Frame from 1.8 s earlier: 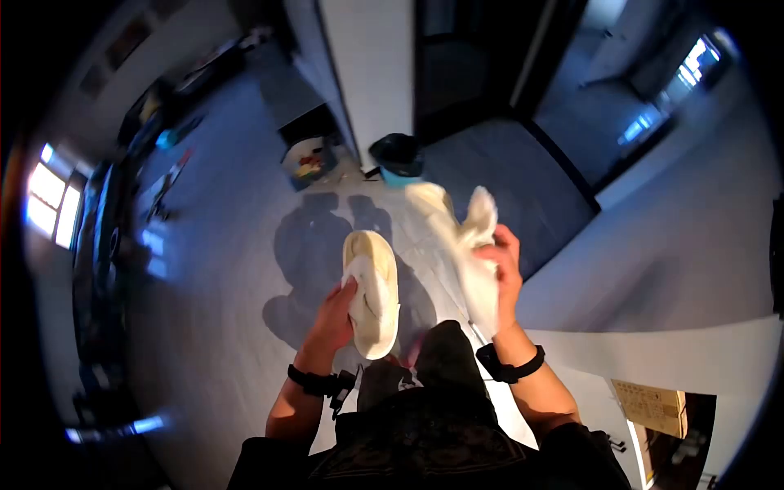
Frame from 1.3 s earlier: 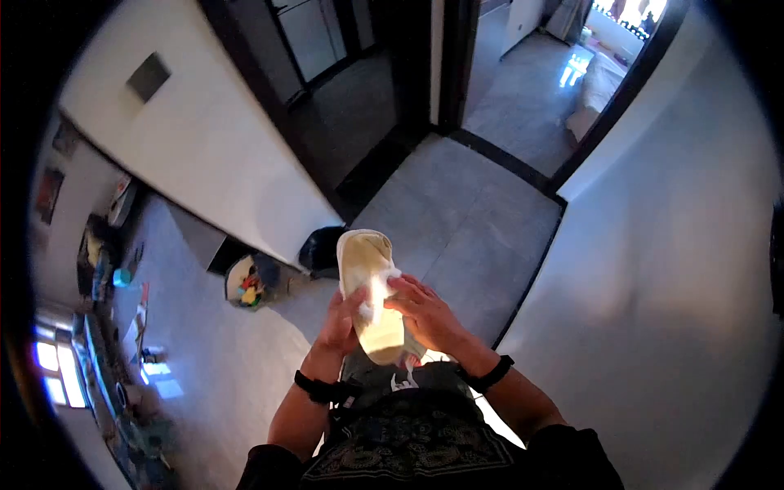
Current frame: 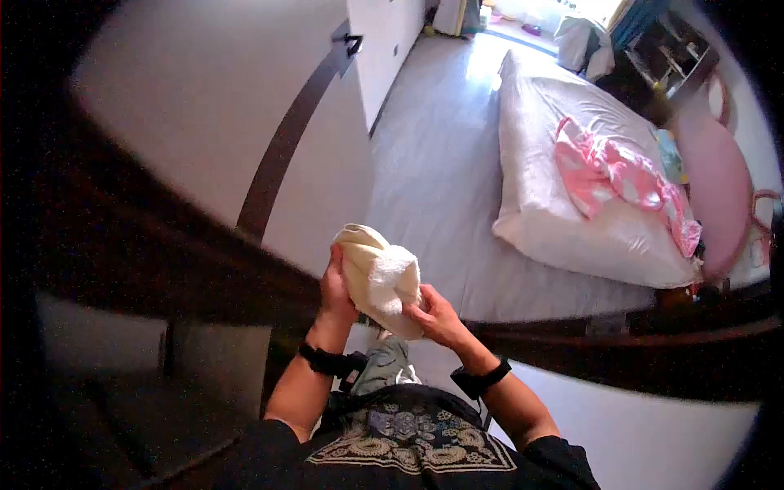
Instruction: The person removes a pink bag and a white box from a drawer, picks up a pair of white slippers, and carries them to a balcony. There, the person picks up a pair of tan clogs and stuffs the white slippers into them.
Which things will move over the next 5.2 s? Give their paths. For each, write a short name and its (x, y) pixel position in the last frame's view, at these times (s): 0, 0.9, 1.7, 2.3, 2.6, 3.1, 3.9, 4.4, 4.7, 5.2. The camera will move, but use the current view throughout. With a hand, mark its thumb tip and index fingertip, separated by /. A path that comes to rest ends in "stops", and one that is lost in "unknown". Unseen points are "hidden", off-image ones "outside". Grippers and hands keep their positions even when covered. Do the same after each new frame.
cream-white slippers with fluffy trim: (381, 281) (490, 47) (499, 7) outside outside outside outside outside outside outside
left hand: (334, 245)/(365, 240) (402, 27)/(404, 31) outside outside outside outside outside outside outside outside
right hand: (404, 305)/(406, 295) (500, 50)/(498, 52) (505, 9)/(503, 10) outside outside outside outside outside outside outside

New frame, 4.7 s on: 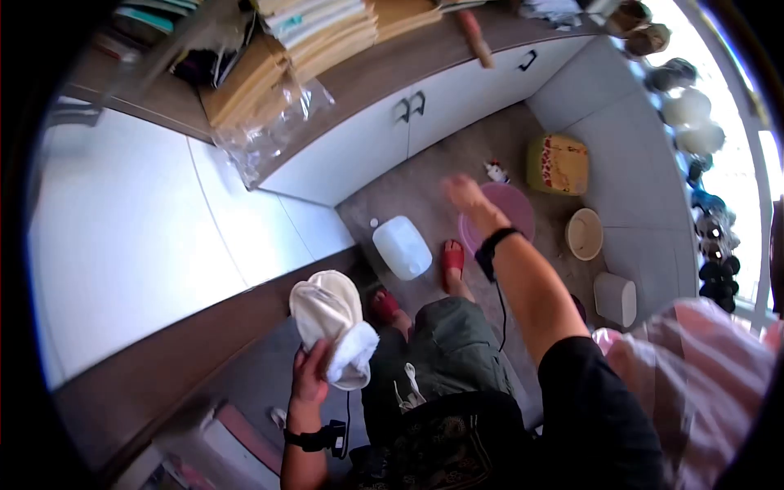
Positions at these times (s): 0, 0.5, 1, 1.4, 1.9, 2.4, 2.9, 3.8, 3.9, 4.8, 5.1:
cream-white slippers with fluffy trim: (333, 327) (366, 243) (424, 183) (457, 131) (445, 115) (472, 156) (494, 134) (427, 145) (431, 153) (438, 175) (414, 146)
white cabinet door with black handle: (453, 105) (458, 94) (515, 128) (527, 141) (542, 146) (527, 132) stops
white cabinet door with black handle: (343, 157) (343, 157) (343, 157) (343, 157) (343, 157) (343, 157) (347, 152) (358, 227) (356, 234) (342, 246) (349, 237)
left hand: (319, 343)/(322, 329) (358, 256)/(359, 250) (420, 189)/(415, 183) (451, 129)/(451, 128) (443, 115)/(439, 116) (474, 157)/(462, 160) (417, 123)/(403, 116) (426, 215)/(422, 205) (424, 228)/(421, 216) (409, 235)/(405, 230) (422, 232)/(419, 227)
right hand: (441, 181)/(445, 188) (420, 114)/(422, 109) (513, 179)/(519, 165) (527, 184)/(537, 167) (557, 185)/(559, 183) (488, 160)/(480, 164) (502, 139)/(499, 138) (440, 150)/(438, 147) (444, 158)/(441, 154) (454, 178)/(450, 167) (431, 143)/(426, 135)

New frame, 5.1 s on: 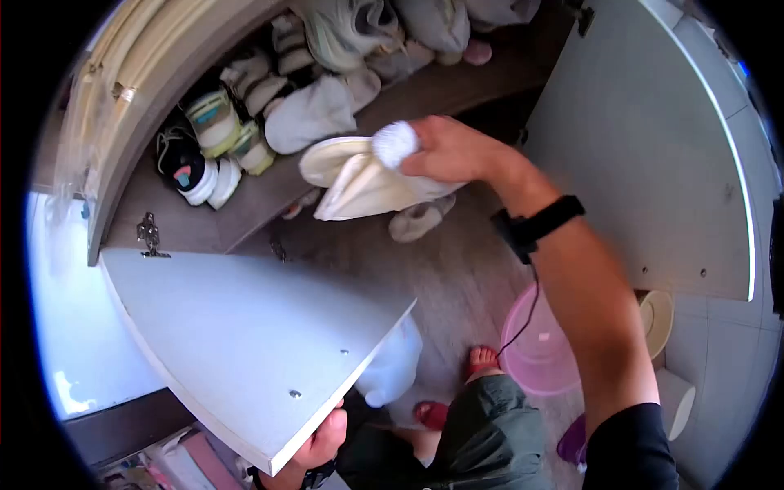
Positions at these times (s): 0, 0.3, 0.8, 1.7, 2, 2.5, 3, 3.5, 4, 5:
cream-white slippers with fluffy trim: (368, 175) (306, 137) (295, 132) (272, 74) (270, 67) (256, 65) (250, 60) (281, 86) (413, 233) (485, 301)
white slippers with fluffy trim: (318, 110) (318, 110) (337, 135) (326, 99) (311, 97) (292, 93) (270, 81) hidden hidden hidden
white cabinet door with black handle: (257, 343) (255, 361) (275, 354) (242, 386) (267, 366) (262, 351) (234, 356) (264, 349) (272, 332) (202, 307)
left hand: (336, 408)/(334, 389) (319, 412)/(322, 387) (310, 411)/(312, 382) (327, 409)/(327, 384) (323, 409)/(293, 374) (302, 412)/(266, 381) (332, 399)/(315, 382) (289, 415)/(260, 391) (301, 407)/(283, 374) (337, 376)/(339, 355)
right hand: (403, 168)/(401, 151) (316, 133)/(321, 112) (321, 126)/(312, 99) (271, 44)/(288, 28) (267, 24)/(289, 20) (255, 25)/(271, 25) (235, 17)/outside (272, 55)/(286, 50) (425, 235)/(414, 212) (511, 321)/(496, 277)

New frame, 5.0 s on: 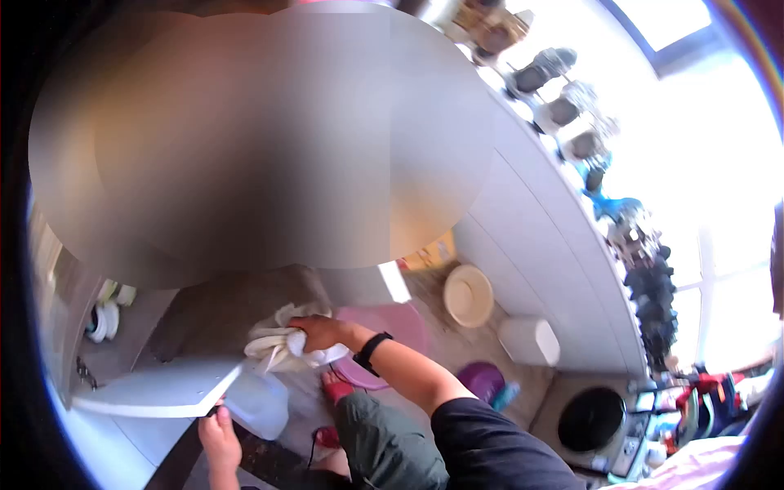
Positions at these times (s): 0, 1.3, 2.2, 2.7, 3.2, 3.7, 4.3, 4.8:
cream-white slippers with fluffy trim: (285, 347) (539, 447) (655, 347) (678, 325) (680, 296) (686, 318) (676, 391) (673, 416)
white slippers with fluffy trim: hidden hidden (654, 321) (677, 297) (678, 267) (686, 297) (678, 376) (676, 402)
white cabinet door with black handle: (165, 386) (190, 306) stops
left hand: (221, 409)/(219, 401) (329, 452)/(312, 444) (671, 340)/(652, 339) (684, 309)/(679, 309) (680, 288)/(676, 288) (687, 329)/(686, 324) (683, 385)/(676, 386) (677, 406)/(670, 407)
right hand: (305, 353)/(287, 330) (544, 463)/(547, 446) (653, 362)/(644, 350) (674, 332)/(671, 318) (684, 299)/(681, 292) (687, 319)/(683, 312) (675, 401)/(671, 399) (674, 421)/(669, 422)

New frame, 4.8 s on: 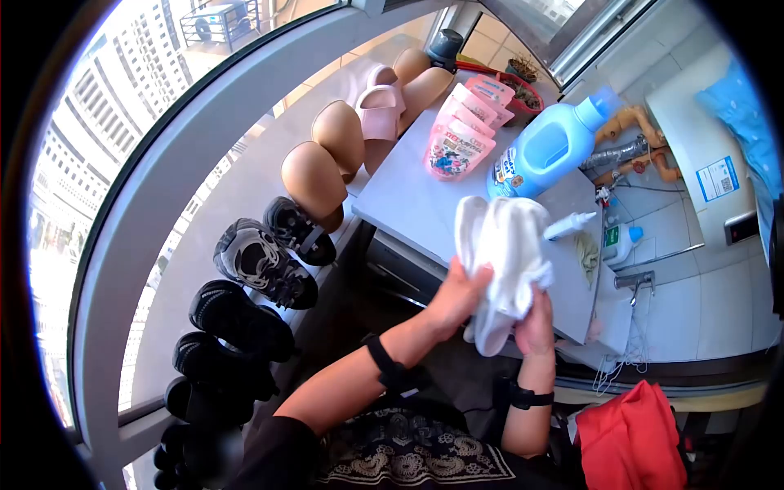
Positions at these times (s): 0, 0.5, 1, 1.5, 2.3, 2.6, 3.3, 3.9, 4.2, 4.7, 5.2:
cream-white slippers with fluffy trim: (514, 269) (524, 263) (500, 246) (499, 239) (481, 224) (496, 226) (496, 231) (502, 234) (506, 234) (485, 237) (423, 218)
white slippers with fluffy trim: (475, 251) (496, 244) (483, 212) hidden hidden (517, 222) stops
tan clog: (315, 183) (315, 183) (315, 183) (315, 183) (315, 183) (315, 183) (330, 176) (374, 130) (414, 198) (416, 162) (416, 162)
left hand: (488, 264)/(480, 255) (509, 263)/(494, 246) (484, 237)/(473, 215) (476, 240)/(465, 213) (360, 200)/(344, 180) (428, 223)/(428, 205) (332, 174)/(310, 138) (369, 147)/(351, 94) (393, 147)/(381, 143) (406, 174)/(397, 167) (396, 194)/(408, 198)
right hand: (535, 283)/(524, 266) (539, 281)/(531, 270) (515, 255)/(516, 246) (527, 251)/(523, 245) (499, 212)/(496, 201) (529, 218)/(524, 207) (519, 231)/(521, 226) (520, 232)/(521, 225) (528, 231)/(528, 222) (511, 237)/(510, 224) (458, 239)/(457, 221)

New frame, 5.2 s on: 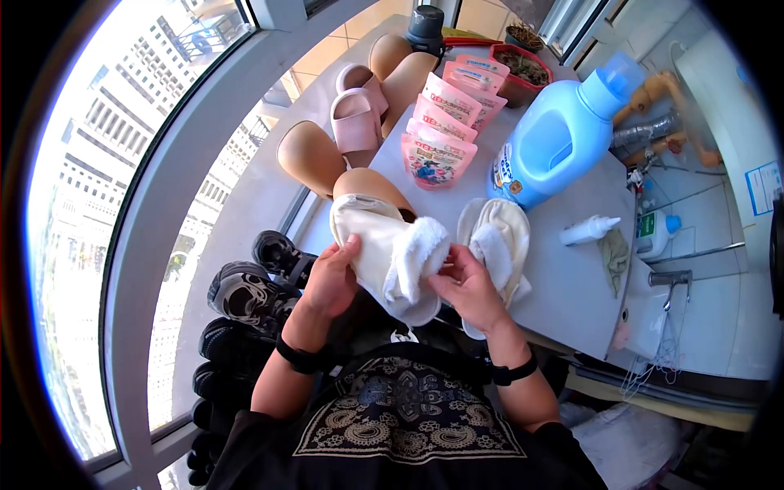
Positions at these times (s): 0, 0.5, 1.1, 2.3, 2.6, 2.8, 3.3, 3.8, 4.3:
cream-white slippers with fluffy trim: (390, 255) (435, 267) (431, 269) (411, 221) (396, 210) (463, 222) (609, 313) (583, 315) (607, 317)
tan clog: (368, 191) (368, 191) (376, 207) (385, 242) (387, 238) (396, 221) (556, 286) (547, 308) (575, 307)
tan clog: (311, 157) (311, 157) (311, 157) (314, 164) (277, 176) (276, 182) (404, 246) (418, 250) (418, 250)
left hand: (354, 235)/(374, 231) (362, 247)/(345, 216) (381, 253)/(362, 204) (321, 172)/(283, 156) (265, 186)/(228, 157) (266, 188)/(231, 153) (383, 192)/(390, 188) (403, 213)/(387, 187) (385, 247)/(392, 203)
right hand: (431, 277)/(434, 251) (460, 273)/(458, 253) (457, 273)/(457, 258) (437, 240)/(422, 232) (425, 226)/(409, 220) (488, 240)/(458, 234) (612, 334)/(598, 313) (585, 337)/(577, 317) (603, 339)/(600, 320)

